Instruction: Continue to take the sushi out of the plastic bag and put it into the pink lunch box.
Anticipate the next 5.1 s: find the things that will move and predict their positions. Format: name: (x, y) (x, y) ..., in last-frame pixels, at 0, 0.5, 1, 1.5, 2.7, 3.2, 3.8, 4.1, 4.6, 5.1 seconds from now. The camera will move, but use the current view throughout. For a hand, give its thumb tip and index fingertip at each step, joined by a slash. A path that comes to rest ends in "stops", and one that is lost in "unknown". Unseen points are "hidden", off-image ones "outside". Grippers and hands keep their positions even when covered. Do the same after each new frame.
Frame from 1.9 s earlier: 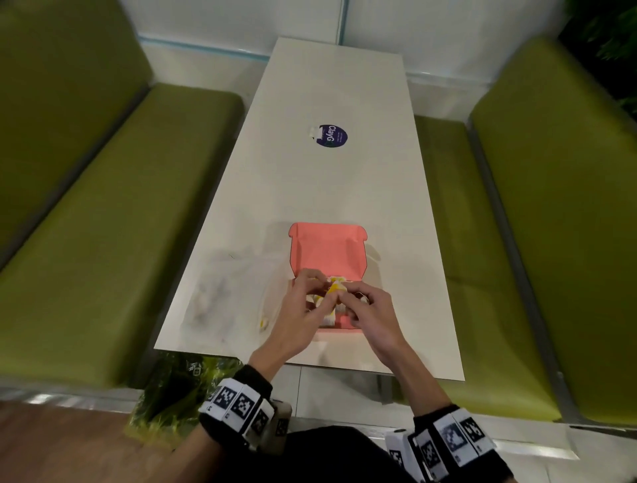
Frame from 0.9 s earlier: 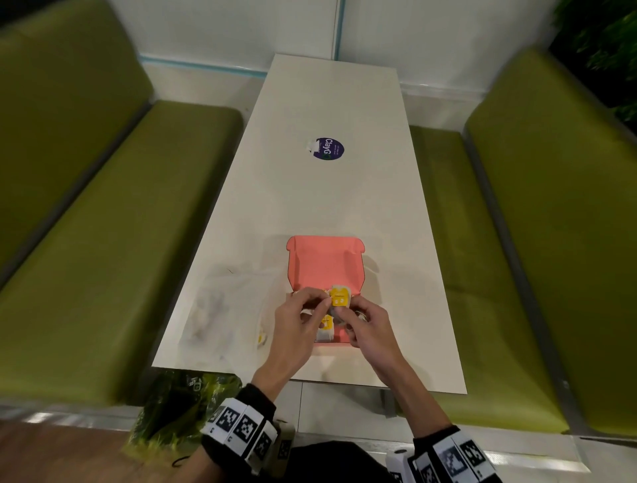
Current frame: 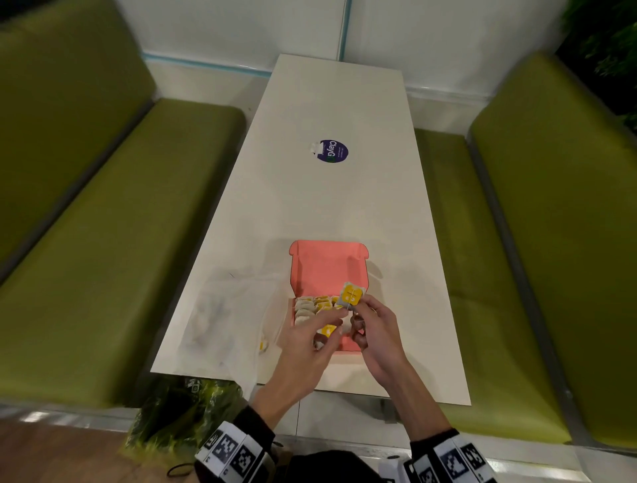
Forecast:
white sushi packet with yellow label: (350, 296) (345, 296) (343, 302) (341, 306) (340, 316) (342, 317) hidden hidden hidden hidden
white sushi packet with yellow label: hidden hidden hidden hidden hidden hidden (349, 320) (336, 312) (333, 302) (328, 307)
left hand: (341, 328)/(349, 311) (326, 310)/(325, 298) (326, 309)/(332, 299) (337, 299)/(336, 302) (353, 359)/(348, 339) (354, 359)/(341, 344) (348, 321)/(350, 305) (335, 313)/(336, 311) (323, 303)/(322, 290) (316, 306)/(318, 303)
right hand: (349, 303)/(344, 303) (346, 302)/(338, 299) (344, 304)/(336, 303) (340, 312)/(332, 314) (347, 315)/(349, 309) (344, 319)/(339, 318) (370, 282)/(336, 292) (341, 299)/(324, 314) (335, 315)/(338, 317) (324, 327)/(327, 322)

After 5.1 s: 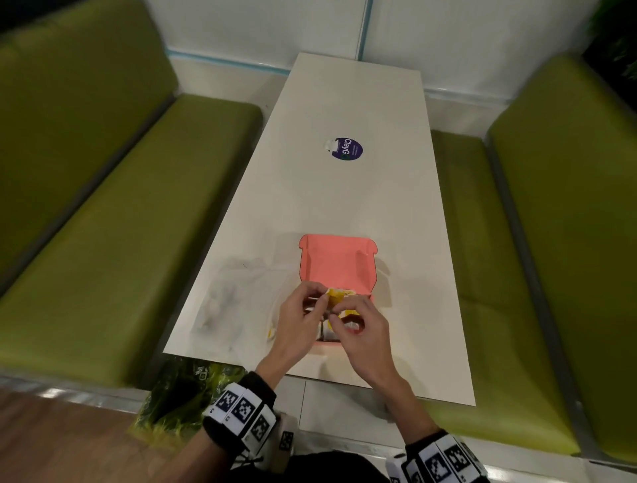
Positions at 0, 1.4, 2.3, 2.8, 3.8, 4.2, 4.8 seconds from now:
white sushi packet with yellow label: (336, 299) (332, 295) (355, 314) (362, 306) hidden hidden (366, 305)
left hand: (324, 297)/(327, 294) (322, 300)/(328, 297) (352, 322)/(344, 311) (353, 333)/(357, 320) (348, 343)/(346, 333) (343, 330)/(343, 319) (229, 314)/(227, 314)
right hand: (332, 318)/(335, 312) (338, 317)/(331, 316) (360, 312)/(361, 304) (368, 308)/(360, 303) (358, 307)/(360, 307) (361, 308)/(361, 305) (273, 323)/(270, 322)

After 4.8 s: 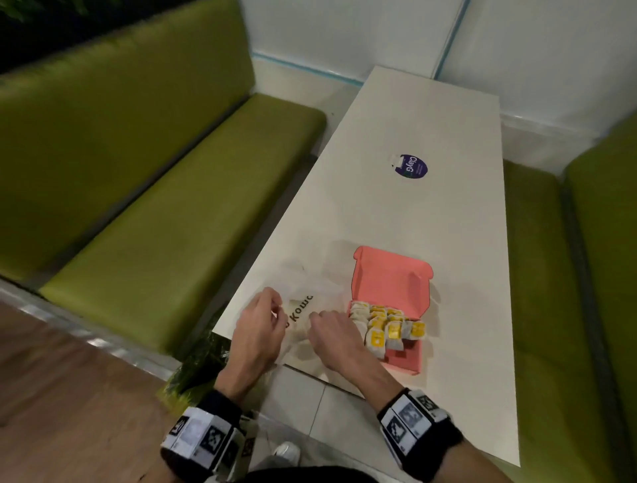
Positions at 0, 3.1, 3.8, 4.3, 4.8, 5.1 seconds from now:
left hand: (282, 309)/(281, 310) (257, 284)/(256, 294) (251, 286)/(247, 295) (254, 297)/(249, 297) (285, 300)/(292, 290) (286, 313)/(290, 293)
right hand: (319, 327)/(315, 325) (305, 350)/(308, 349) (303, 346)/(309, 345) (321, 346)/(316, 347) (297, 324)/(296, 314) (304, 323)/(301, 325)

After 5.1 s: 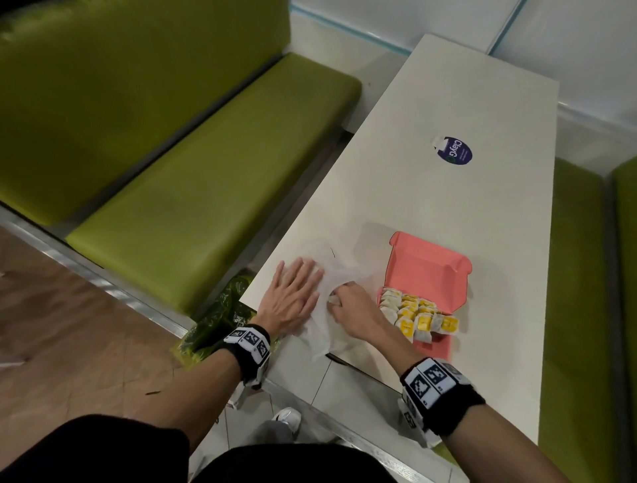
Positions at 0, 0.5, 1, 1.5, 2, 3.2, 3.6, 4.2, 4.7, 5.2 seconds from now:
translucent plastic bag: (326, 294) (325, 296) (329, 296) (351, 293) stops
handful of white sushi packets: (334, 300) (345, 292) (357, 284) (411, 285) (447, 303) (450, 317) (449, 321) (443, 338) (439, 341) (468, 322)
white sushi packet with yellow label: hidden hidden hidden hidden hidden (422, 292) (422, 296) (419, 292) (415, 289) (426, 310)
left hand: (316, 291)/(319, 271) (310, 294)/(315, 271) (308, 290)/(309, 272) (347, 280)/(349, 264) (419, 342)/(436, 327) (419, 296)/(428, 300) (417, 303)/(426, 306) (413, 295)/(421, 294) (418, 295)/(420, 290) (425, 319)/(424, 309)
right hand: (333, 304)/(329, 305) (332, 305)/(337, 306) (344, 284)/(340, 283) (405, 273)/(398, 266) (440, 293)/(439, 296) (428, 302)/(430, 299) (431, 305)/(428, 305) (427, 321)/(423, 319) (423, 325)/(420, 308) (447, 310)/(448, 302)

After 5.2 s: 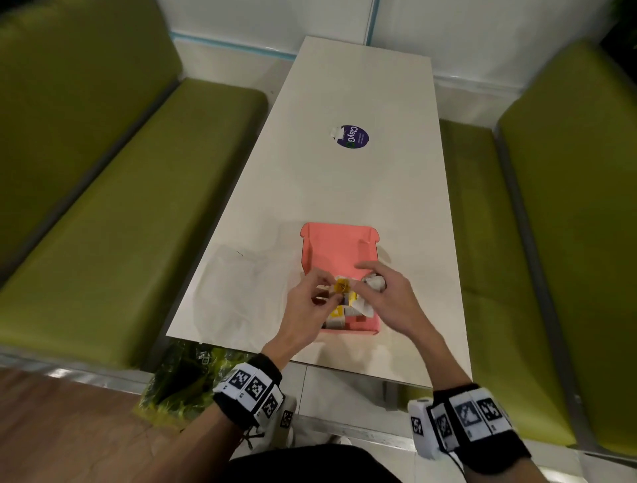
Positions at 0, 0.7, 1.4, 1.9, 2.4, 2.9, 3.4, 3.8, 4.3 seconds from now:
handful of white sushi packets: (372, 286) (380, 311) (379, 312) (374, 304) (370, 308) (366, 288) (368, 294) (380, 310) (365, 308)
white sushi packet with yellow label: (340, 287) (351, 298) (351, 296) hidden hidden hidden hidden (349, 295) hidden
white sushi packet: hidden hidden hidden hidden (358, 284) (339, 273) (343, 283) (359, 311) (349, 303)
left hand: (339, 295)/(333, 287) (353, 324)/(354, 314) (369, 331)/(365, 323) (367, 314)/(369, 292) (351, 280)/(351, 281) (341, 273)/(340, 271) (343, 282)/(344, 287) (348, 329)/(348, 316) (353, 338)/(354, 319)
right hand: (352, 281)/(352, 273) (370, 308)/(373, 314) (376, 304)/(379, 306) (374, 282)/(370, 296) (367, 278)/(354, 286) (347, 279)/(344, 284) (348, 290)/(349, 294) (367, 311)/(366, 311) (362, 307)/(365, 300)

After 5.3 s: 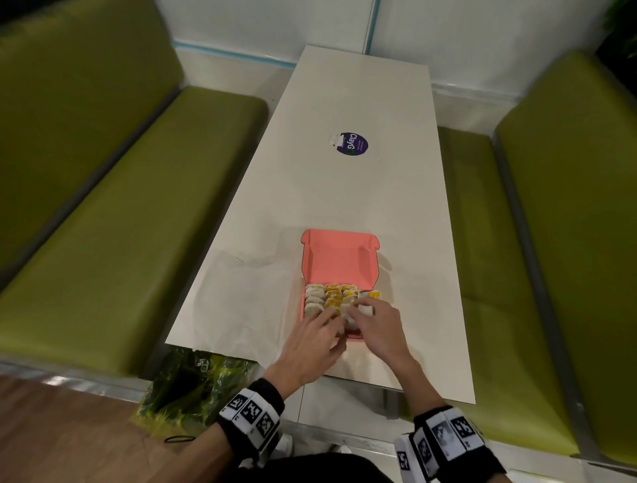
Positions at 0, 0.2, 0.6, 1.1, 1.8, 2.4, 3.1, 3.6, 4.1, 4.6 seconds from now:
handful of white sushi packets: (363, 311) (366, 314) (364, 315) (368, 317) (356, 317) (364, 298) (377, 310) (369, 314) (358, 307) (359, 309)
white sushi packet with yellow label: hidden hidden hidden (359, 295) (338, 282) (337, 295) (328, 293) (327, 292) (329, 292) (324, 279)
left hand: (344, 339)/(345, 329) (359, 322)/(355, 310) (359, 317)/(367, 299) (359, 297)/(358, 299) (327, 283)/(324, 283) (339, 299)/(341, 295) (323, 297)/(320, 294) (322, 295)/(326, 293) (321, 297)/(325, 295) (321, 285)/(323, 281)
right hand: (349, 305)/(347, 306) (366, 291)/(354, 298) (360, 292)/(348, 297) (370, 282)/(348, 295) (350, 289)/(345, 296) (344, 294)/(342, 297) (362, 299)/(362, 304) (352, 320)/(353, 315) (338, 300)/(338, 300) (338, 303)/(344, 298)

